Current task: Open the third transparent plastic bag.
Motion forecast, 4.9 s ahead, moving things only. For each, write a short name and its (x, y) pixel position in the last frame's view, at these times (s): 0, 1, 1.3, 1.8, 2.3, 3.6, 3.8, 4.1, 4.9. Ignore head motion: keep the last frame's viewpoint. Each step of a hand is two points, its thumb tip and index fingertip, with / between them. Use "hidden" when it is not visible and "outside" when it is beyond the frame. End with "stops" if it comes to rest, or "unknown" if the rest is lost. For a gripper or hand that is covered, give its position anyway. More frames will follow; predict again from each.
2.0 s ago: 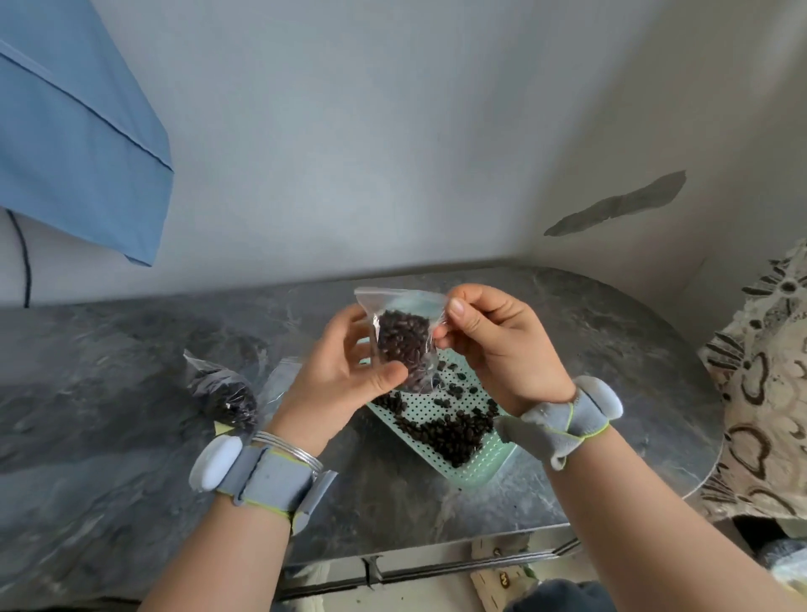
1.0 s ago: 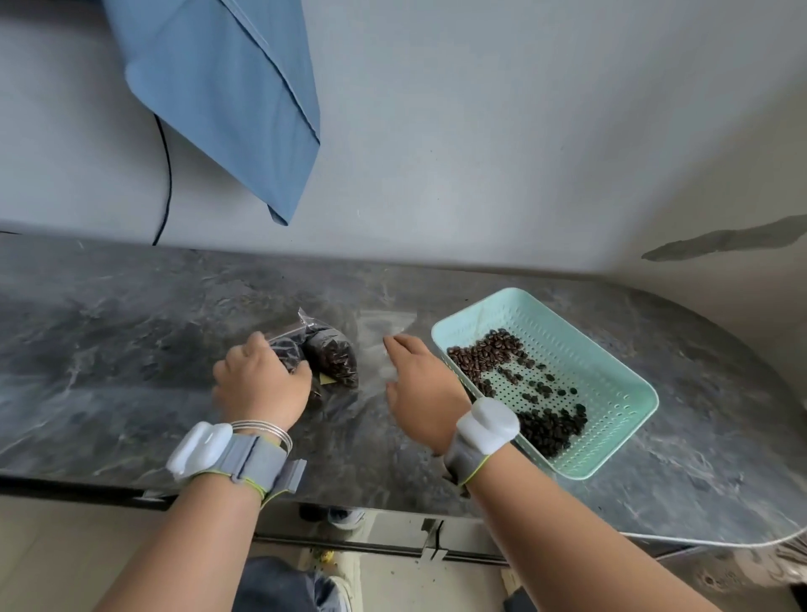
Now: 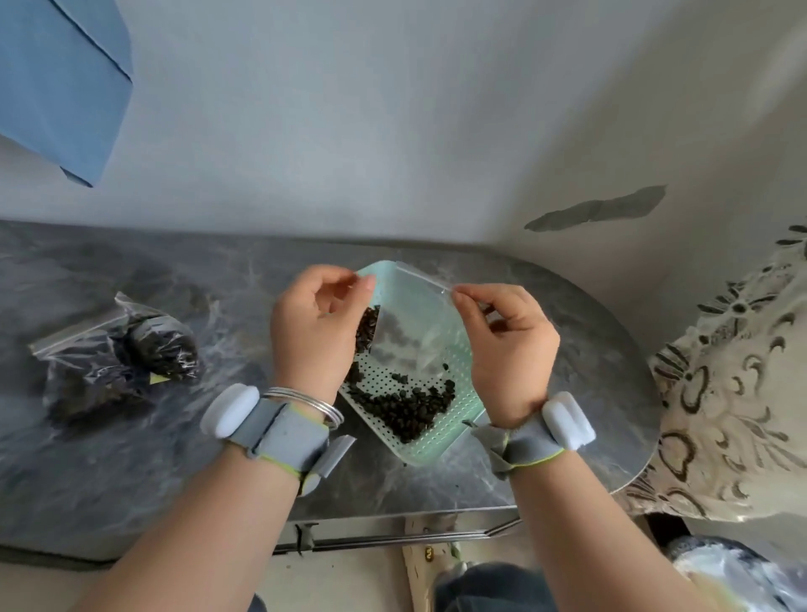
small clear zip bag: (409, 322) (396, 324) (393, 326) (396, 319) (390, 325) (410, 333) stops
left hand: (370, 273)/(364, 280) (391, 291)/(394, 307) (385, 284)/(389, 307) (386, 288)/(392, 302) (394, 286)/(392, 308) (410, 317)/(409, 318) stops
right hand: (457, 294)/(454, 289) (416, 316)/(411, 316) (410, 318)/(410, 319) (409, 313)/(417, 312) (401, 323)/(404, 318) (423, 320)/(419, 324) stops

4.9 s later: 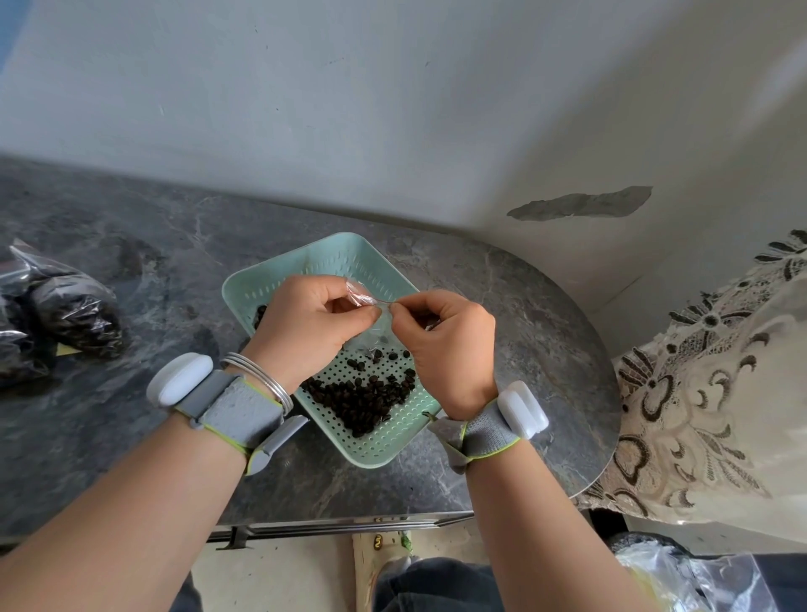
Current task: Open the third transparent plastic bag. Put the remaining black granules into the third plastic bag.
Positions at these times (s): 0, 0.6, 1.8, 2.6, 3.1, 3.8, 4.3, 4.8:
small clear zip bag: (373, 322) (374, 327) (385, 311) (285, 238) (270, 234) (301, 242) (258, 253) (250, 258)
mint green perforated basket: (353, 350) (353, 350) (353, 350) (343, 315) (333, 309) (330, 312) (332, 332) (331, 333)
loose black granules: (362, 397) (362, 397) (362, 397) (362, 397) (362, 397) (362, 397) (362, 397) (331, 456)
left hand: (376, 309)/(378, 309) (378, 312)/(380, 314) (371, 323)/(363, 327) (272, 254)/(261, 263) (278, 249)/(265, 257) (289, 256)/(281, 264) (245, 265)/(243, 269) (237, 269)/(238, 274)
right hand: (394, 306)/(387, 309) (393, 311)/(387, 313) (424, 296)/(429, 293) (439, 338)/(427, 343) (434, 334)/(421, 333) (424, 332)/(421, 358) (354, 327)/(373, 322) (322, 358)/(339, 348)

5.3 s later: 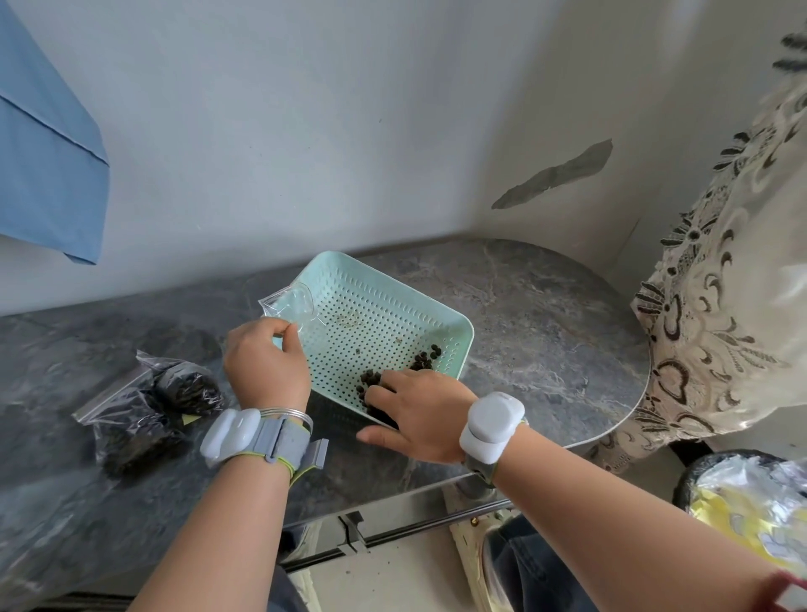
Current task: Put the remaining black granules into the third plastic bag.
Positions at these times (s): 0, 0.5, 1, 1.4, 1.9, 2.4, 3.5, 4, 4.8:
small clear zip bag: (295, 314) (304, 333) (308, 342) (308, 349) (301, 353) (329, 365) (376, 371) (377, 372) (376, 343)
mint green perforated basket: (372, 338) (374, 344) (373, 345) (369, 347) (368, 350) (389, 364) stops
loose black granules: (391, 385) (401, 378) (413, 390) (406, 383) (395, 392) (397, 304) (402, 305) (395, 312) (437, 421)
left hand: (287, 323)/(289, 329) (294, 342)/(296, 349) (295, 347)/(295, 355) (298, 345)/(295, 356) (278, 356)/(283, 365) (317, 363)/(312, 368) (378, 362)/(371, 362) (377, 357)/(370, 358) (375, 330)/(364, 329)
right hand: (359, 430)/(374, 393) (357, 402)/(389, 412) (353, 379)/(390, 395) (374, 306)/(398, 342) (365, 345)/(400, 365) (389, 266)/(393, 299) (400, 278)/(396, 288) (389, 280)/(388, 293) (446, 240)/(410, 260)

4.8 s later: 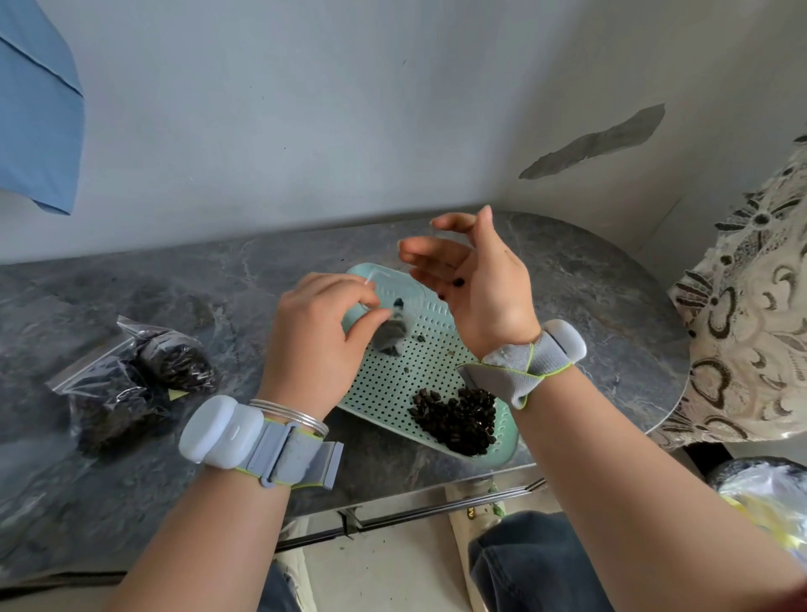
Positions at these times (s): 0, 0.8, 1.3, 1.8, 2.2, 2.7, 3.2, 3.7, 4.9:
small clear zip bag: (388, 326) (373, 328) (372, 330) (366, 325) (403, 333) (395, 348) (390, 344) (391, 337) (340, 297)
mint green perforated basket: (422, 362) (427, 356) (429, 352) (422, 345) (389, 351) (389, 351) (389, 351) (389, 351) (397, 333)
loose black granules: (454, 419) (455, 435) (456, 403) (466, 399) (466, 276) (429, 270) (423, 275) (412, 395) (412, 395)
left hand: (388, 310)/(375, 308) (364, 325)/(353, 333) (360, 326)/(349, 336) (354, 323)/(343, 332) (401, 338)/(389, 335) (397, 334)/(380, 336) (393, 325)/(378, 324) (390, 317)/(379, 318) (305, 279)/(304, 288)
right hand: (478, 208)/(434, 230) (404, 409)/(403, 379) (405, 462)/(430, 432) (405, 393)/(444, 407) (462, 217)/(466, 255) (426, 232)/(426, 249) (418, 223)/(421, 258) (453, 217)/(432, 252) (425, 325)/(381, 302)

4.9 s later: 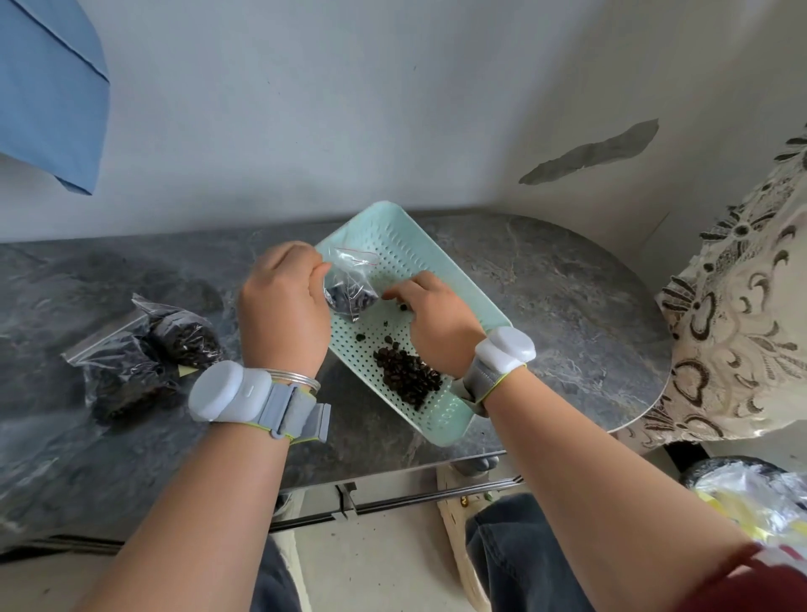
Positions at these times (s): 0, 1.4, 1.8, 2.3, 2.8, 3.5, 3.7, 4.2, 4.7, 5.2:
small clear zip bag: (349, 283) (325, 300) (328, 303) (320, 314) (363, 319) (390, 326) (391, 326) (386, 320) (370, 297) (325, 289)
mint green perforated basket: (401, 318) (385, 315) (386, 315) (379, 319) (363, 319) (363, 319) (363, 319) (363, 319) (363, 319) (361, 306)
loose black granules: (406, 372) (409, 380) (415, 371) (408, 370) (442, 281) (434, 263) (428, 259) (416, 269) (368, 307) (322, 299)
left hand: (318, 263)/(316, 272) (286, 282)/(285, 289) (286, 287)/(286, 293) (281, 300)/(280, 306) (358, 311)/(352, 310) (394, 314)/(384, 313) (395, 315)/(385, 313) (388, 311)/(379, 309) (362, 276)/(352, 278) (315, 280)/(311, 281)
right hand: (426, 315)/(385, 292) (363, 406)/(399, 399) (373, 385)/(411, 400) (365, 359)/(415, 378) (428, 237)/(440, 270) (433, 224)/(436, 240) (426, 219)/(430, 239) (408, 207)/(428, 246) (459, 202)/(464, 241) (417, 303)/(402, 298)

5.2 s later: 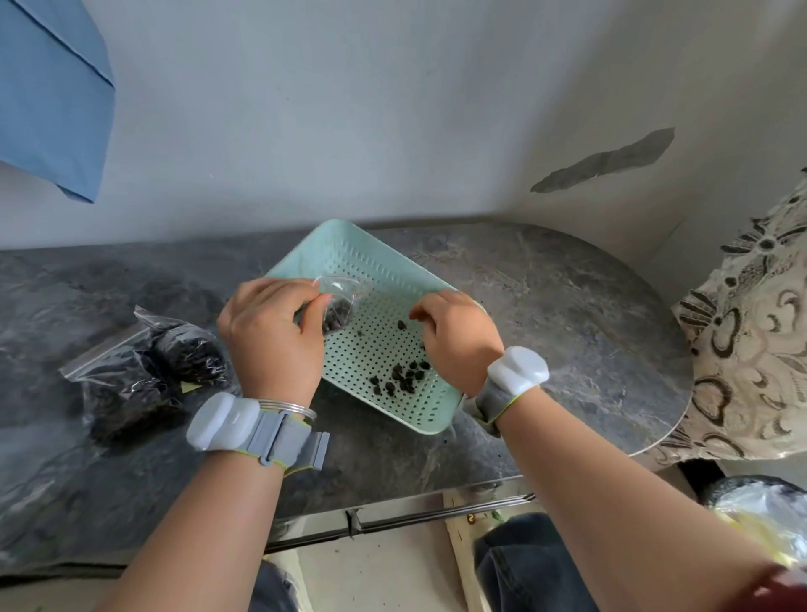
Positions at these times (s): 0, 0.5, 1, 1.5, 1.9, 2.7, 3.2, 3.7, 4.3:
small clear zip bag: (337, 304) (357, 292) (358, 295) (345, 303) (342, 311) (372, 345) (388, 346) (385, 346) (373, 329)
mint green perforated basket: (375, 323) (393, 309) (397, 305) (389, 308) (387, 316) (390, 350) stops
loose black granules: (334, 315) (357, 307) (356, 309) (346, 315) (345, 325) (371, 357) (386, 355) (383, 353) (370, 343)
left hand: (327, 295)/(322, 296) (327, 267)/(332, 272) (326, 271)/(328, 279) (316, 286)/(314, 286) (315, 288)/(311, 289) (379, 327)/(373, 325) (394, 328)/(388, 325) (385, 326)/(379, 324) (365, 301)/(357, 301)
right hand: (430, 317)/(414, 311) (452, 347)/(420, 352) (392, 391)/(398, 357) (378, 405)/(413, 410) (384, 396)/(428, 413) (453, 246)/(471, 280) (435, 216)/(448, 261) (455, 223)/(408, 226) (421, 331)/(425, 330)

